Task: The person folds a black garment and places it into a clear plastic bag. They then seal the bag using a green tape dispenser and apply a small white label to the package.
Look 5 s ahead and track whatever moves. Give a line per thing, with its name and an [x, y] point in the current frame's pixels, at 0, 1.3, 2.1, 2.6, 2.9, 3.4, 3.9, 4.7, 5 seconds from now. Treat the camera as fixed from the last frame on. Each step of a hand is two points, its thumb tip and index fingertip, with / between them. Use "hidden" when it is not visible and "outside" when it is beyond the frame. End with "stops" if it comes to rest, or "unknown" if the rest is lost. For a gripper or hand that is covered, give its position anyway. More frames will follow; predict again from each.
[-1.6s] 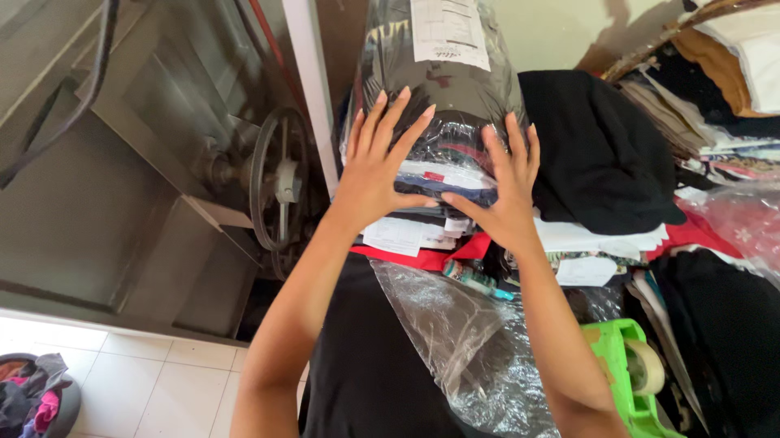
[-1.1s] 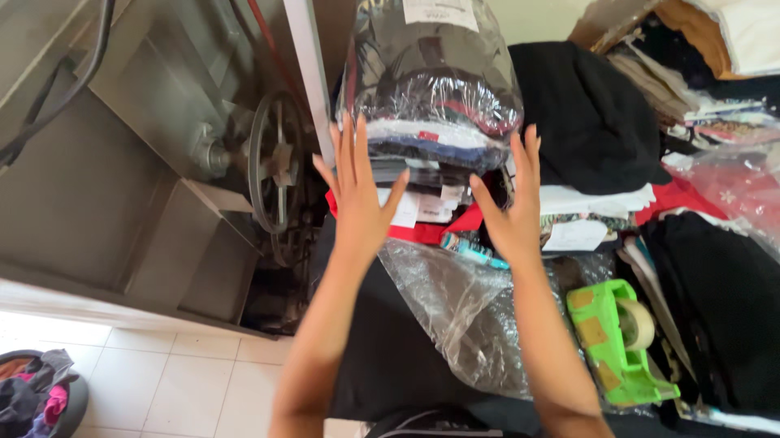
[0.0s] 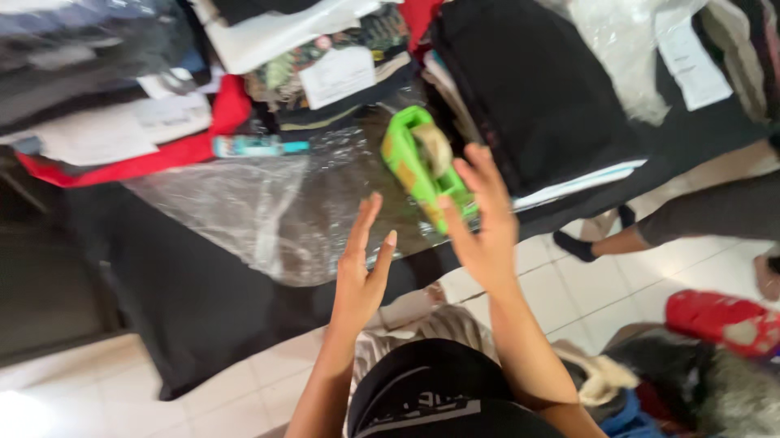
stack of folded clothes with black top: [530, 97] [518, 106] [523, 90] [529, 97] [538, 89] [279, 259] [171, 260] [149, 267] [170, 272]
left hand: [393, 241]/[380, 204] [471, 205]/[461, 206] [479, 110]/[486, 128] [504, 145]/[485, 167] [530, 228]/[499, 226] outside/[264, 422] [203, 365]/[206, 355] [125, 304]/[58, 298] [127, 305]/[59, 310]
right hand: [446, 203]/[459, 165] [636, 143]/[584, 160] [633, 65]/[575, 86] [632, 112]/[612, 105] [602, 128]/[578, 123] [385, 215]/[357, 202] [247, 227]/[245, 217] [144, 298]/[108, 267] outside

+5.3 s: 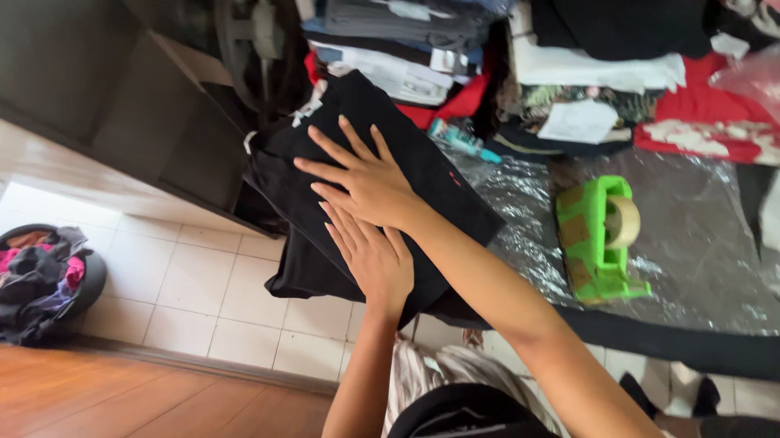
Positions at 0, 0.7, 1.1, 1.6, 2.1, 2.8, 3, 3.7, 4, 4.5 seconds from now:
crumpled clear bag with white sticker: [750, 75] [750, 75] outside outside stops
left hand: [387, 217]/[342, 193] [595, 251]/[565, 204] outside outside [765, 231]/outside outside outside outside [751, 243]/[743, 234] [763, 363]/[762, 346]
right hand: [320, 198]/[303, 167] [609, 255]/[614, 221] outside outside outside outside outside outside outside outside

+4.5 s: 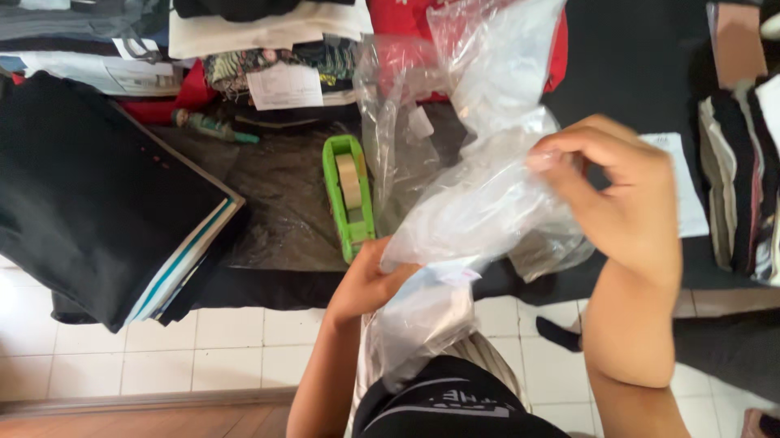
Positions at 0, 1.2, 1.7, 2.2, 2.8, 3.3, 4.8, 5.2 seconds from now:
pack of plastic bags with pink label: [427, 298] [502, 165] [518, 146] stops
single clear plastic bag: [481, 207] [638, 292] [520, 332] [448, 390] outside outside outside outside
left hand: [419, 266]/[427, 250] [484, 166]/[418, 163] [461, 304]/[469, 285] [340, 430]/[357, 413] outside outside outside outside
right hand: [530, 161]/[535, 154] [731, 280]/[729, 259] [604, 275]/[578, 257] [509, 318]/[499, 290] [451, 410]/[456, 381] outside [254, 419]/[265, 411] [262, 423]/[276, 417]

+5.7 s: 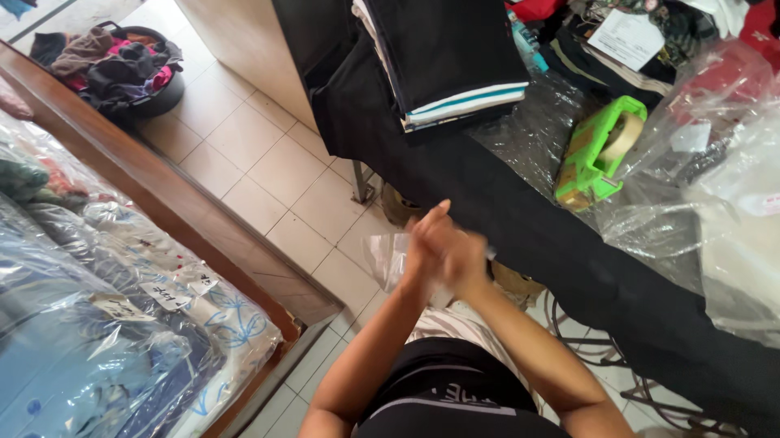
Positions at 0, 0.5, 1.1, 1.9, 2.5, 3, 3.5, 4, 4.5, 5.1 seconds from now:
green tape dispenser: [600, 151] [600, 151] [600, 151] [601, 154] [632, 145] stops
single clear plastic bag: [402, 262] [458, 255] [459, 230] [468, 245] [465, 254] [425, 251] [400, 236] [423, 204] [418, 219] [398, 237]
left hand: [434, 211]/[446, 209] [449, 214]/[444, 245] [437, 187]/[434, 202] [444, 221]/[447, 215] [450, 229]/[456, 217] [396, 248]/[390, 225] [338, 205]/[346, 165] [367, 204]/[380, 147] [327, 228]/[317, 202] [343, 232]/[339, 241]
right hand: [423, 236]/[432, 238] [477, 180]/[487, 205] [511, 210]/[510, 216] [560, 191]/[659, 181] [506, 240]/[509, 217] [448, 242]/[439, 239] [426, 288]/[423, 266] [475, 208]/[493, 188] [504, 211]/[505, 204] [475, 244]/[471, 243]

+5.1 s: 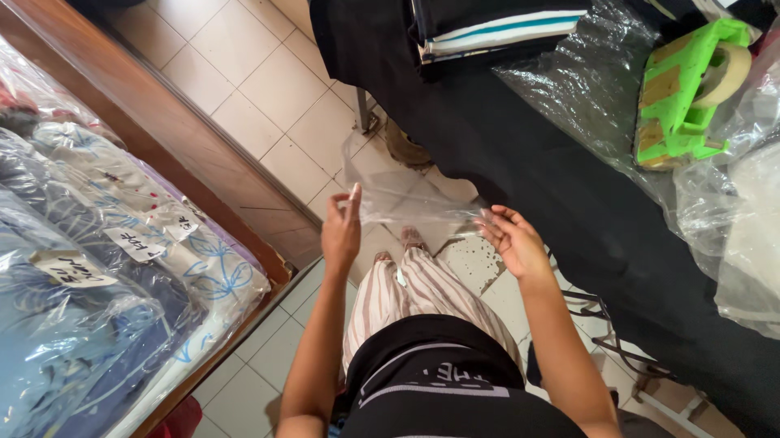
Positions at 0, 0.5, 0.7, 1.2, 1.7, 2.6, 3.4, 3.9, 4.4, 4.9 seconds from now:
single clear plastic bag: [412, 201] [452, 167] [427, 167] [415, 209] [413, 204] [458, 185] [483, 173] [490, 126] [489, 125] [486, 117]
left hand: [352, 195]/[347, 201] [377, 163]/[367, 140] [402, 196]/[390, 162] [346, 171]/[357, 172] [346, 175]/[343, 170] [378, 147]/[378, 132] [401, 127]/[405, 120] [422, 79]/[417, 84] [417, 79]/[414, 83] [409, 55]/[410, 56]
right hand: [495, 212]/[491, 210] [568, 162]/[531, 144] [458, 188]/[451, 182] [465, 215]/[471, 206] [460, 220]/[474, 195] [552, 173]/[556, 179] [577, 148]/[579, 140] [572, 63]/[576, 63] [552, 60]/[560, 61] [555, 51]/[559, 45]

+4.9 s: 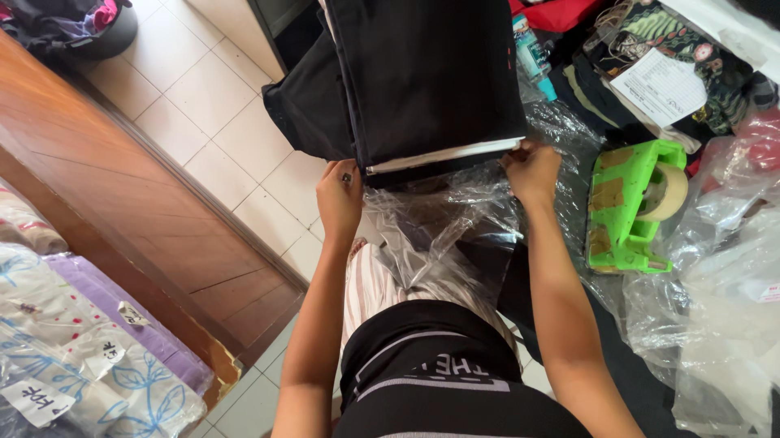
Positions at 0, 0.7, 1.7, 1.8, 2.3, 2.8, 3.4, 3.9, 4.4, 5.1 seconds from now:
single clear plastic bag: [439, 225] [440, 207] [424, 203] [422, 209] [425, 218] [424, 213] [423, 208] [430, 199] [440, 198] [441, 210]
left hand: [358, 170]/[360, 168] [351, 130]/[353, 123] [355, 160]/[343, 151] [356, 161]/[346, 160] [358, 175]/[361, 180] [354, 170]/[349, 169] [361, 167]/[343, 162] [354, 145]/[349, 143] [366, 148]/[369, 140] [363, 157]/[358, 146]
right hand: [505, 158]/[508, 152] [505, 119]/[503, 109] [500, 158]/[509, 151] [495, 159]/[499, 155] [489, 165]/[487, 175] [492, 168]/[499, 163] [507, 153]/[504, 155] [523, 138]/[517, 143] [545, 118]/[540, 130] [525, 132]/[536, 119]

